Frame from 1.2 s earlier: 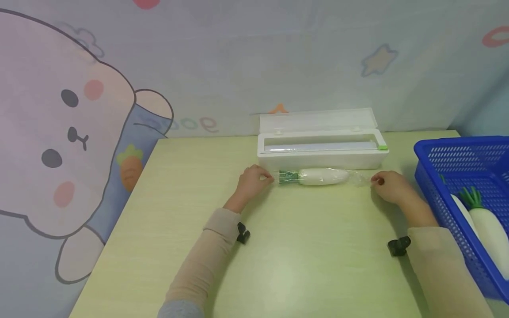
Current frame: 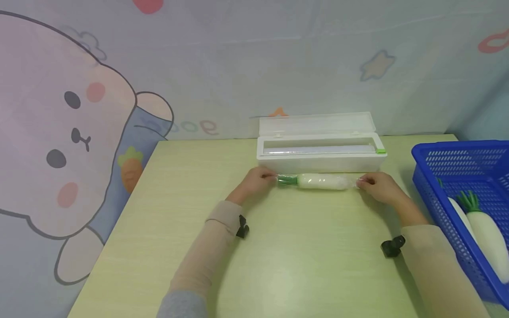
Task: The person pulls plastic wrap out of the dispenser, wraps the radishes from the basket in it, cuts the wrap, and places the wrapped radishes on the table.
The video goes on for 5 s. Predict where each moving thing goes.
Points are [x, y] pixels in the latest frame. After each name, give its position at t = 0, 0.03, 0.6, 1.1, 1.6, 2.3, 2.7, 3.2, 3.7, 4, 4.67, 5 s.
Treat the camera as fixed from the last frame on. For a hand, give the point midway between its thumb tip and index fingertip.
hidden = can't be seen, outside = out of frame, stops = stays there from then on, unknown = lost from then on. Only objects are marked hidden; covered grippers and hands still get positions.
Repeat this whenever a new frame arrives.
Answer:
plastic-wrapped white radish with green leaves: [317, 181] [317, 181] [281, 187] [264, 233] [233, 188] [208, 180] stops
left hand: [274, 175] [273, 175] [248, 165] [250, 190] [203, 176] [181, 180] [184, 181] [182, 179] [181, 180] [177, 178] [239, 149] [264, 149]
right hand: [349, 182] [348, 182] [310, 210] [276, 260] [269, 192] [244, 176] [246, 178] [245, 179] [247, 180] [257, 180] [330, 141] [356, 142]

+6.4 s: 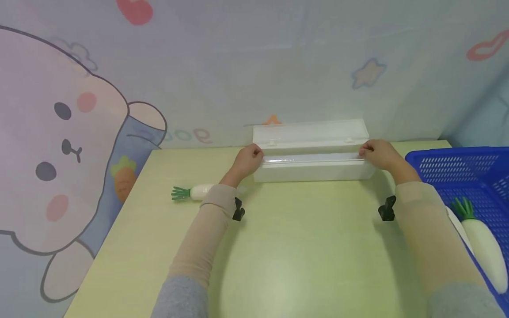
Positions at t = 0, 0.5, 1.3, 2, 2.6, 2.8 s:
sheet of clear plastic wrap: [311, 159] [309, 156] [310, 151] [309, 146] [309, 142] [310, 141]
left hand: [261, 154] [260, 149] [257, 143] [255, 137] [253, 133] [253, 132]
right hand: [352, 152] [350, 144] [351, 139] [353, 133] [356, 127] [357, 125]

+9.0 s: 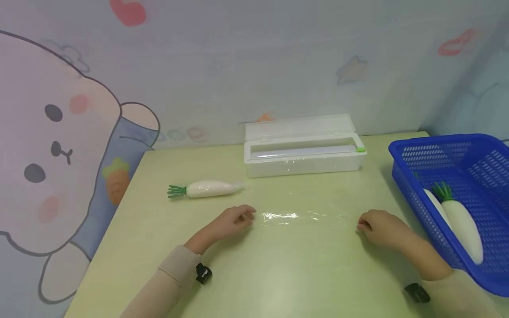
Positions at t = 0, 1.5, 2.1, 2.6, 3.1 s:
white radish with green leaves: [461, 223] hidden hidden [464, 188] [449, 141]

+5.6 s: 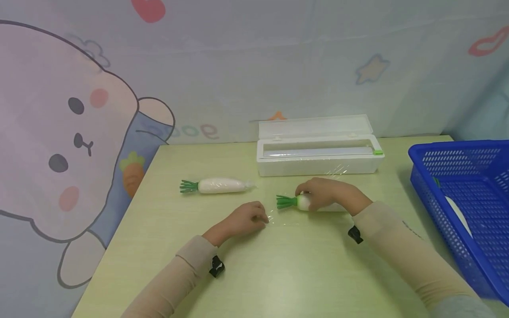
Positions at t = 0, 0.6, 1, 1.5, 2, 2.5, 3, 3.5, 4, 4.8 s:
sheet of clear plastic wrap: [317, 192] [316, 192] [317, 191] [318, 191] [318, 191] [318, 189] [318, 185] [317, 182] [316, 180] [316, 185]
left hand: [264, 220] [264, 219] [263, 217] [263, 216] [263, 215] [263, 212] [263, 201] [263, 195] [265, 192] [266, 196]
right hand: [299, 200] [300, 200] [307, 198] [349, 202] [358, 218] [357, 207] [356, 196] [352, 193] stops

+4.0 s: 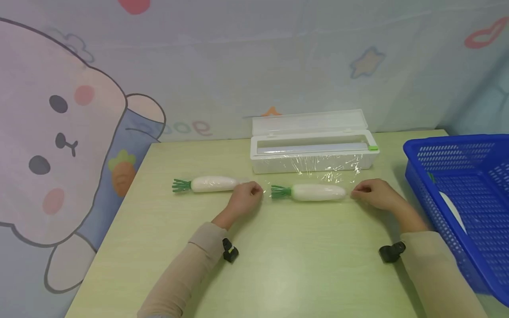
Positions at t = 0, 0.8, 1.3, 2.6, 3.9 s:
white radish with green leaves: [313, 193] [313, 199] [312, 197] [311, 190] [308, 176]
left hand: [260, 190] [261, 195] [256, 185] [293, 199] [287, 173]
right hand: [344, 192] [345, 190] [354, 183] [323, 194] [314, 176]

